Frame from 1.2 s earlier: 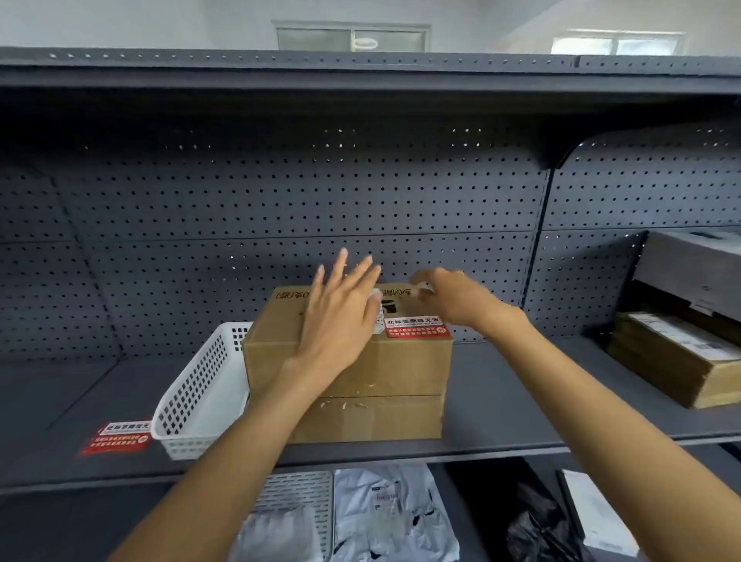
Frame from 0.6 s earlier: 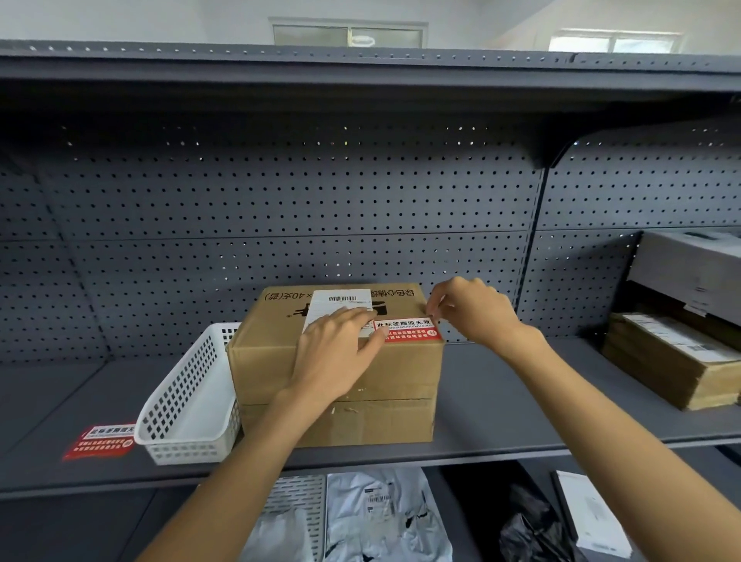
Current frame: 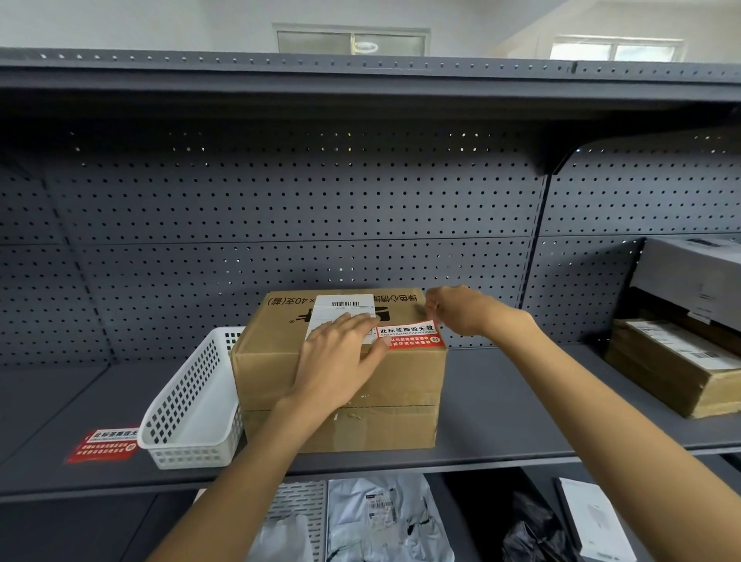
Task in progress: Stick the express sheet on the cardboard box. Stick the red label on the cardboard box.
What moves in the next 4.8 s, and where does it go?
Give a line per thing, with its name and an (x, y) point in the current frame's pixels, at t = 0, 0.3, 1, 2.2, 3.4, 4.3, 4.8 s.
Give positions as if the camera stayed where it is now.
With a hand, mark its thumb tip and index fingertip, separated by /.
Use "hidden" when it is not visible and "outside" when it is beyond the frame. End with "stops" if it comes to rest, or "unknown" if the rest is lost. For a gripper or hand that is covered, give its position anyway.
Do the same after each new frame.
brown cardboard box: (340, 367) (340, 367) (340, 368) (346, 365) (348, 347) stops
red and white label: (410, 335) (410, 334) (397, 374) (375, 343) (348, 339) stops
left hand: (385, 337)/(377, 316) (401, 353)/(378, 311) (323, 348)/(314, 323) (320, 280)/(300, 297) (321, 293)/(310, 275) (337, 314)/(309, 273) (336, 314)/(310, 274)
right hand: (431, 307)/(432, 316) (428, 310)/(431, 310) (415, 351)/(424, 352) (394, 316)/(400, 313) (366, 308)/(378, 315) (366, 306)/(384, 295) (341, 304)/(366, 261)

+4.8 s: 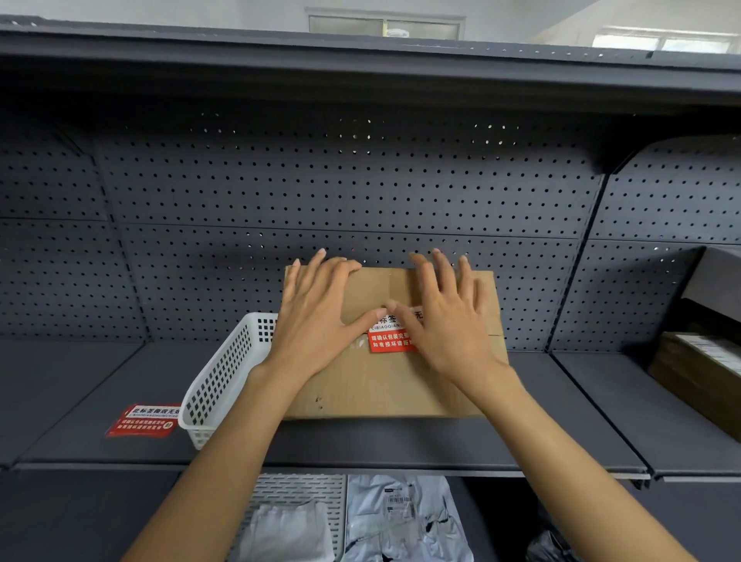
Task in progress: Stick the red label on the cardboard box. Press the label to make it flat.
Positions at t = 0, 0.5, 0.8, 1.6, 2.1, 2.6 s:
red and white label: (399, 331) (404, 327) (401, 324) (401, 321) (401, 321) (394, 293)
left hand: (385, 309)/(358, 266) (403, 315)/(383, 273) (374, 314)/(362, 276) (391, 327)/(364, 278) (377, 322)/(362, 278) (361, 316)/(349, 294)
right hand: (390, 299)/(416, 255) (417, 293)/(427, 263) (433, 289)/(431, 263) (413, 319)/(425, 280) (432, 315)/(437, 282) (428, 314)/(435, 297)

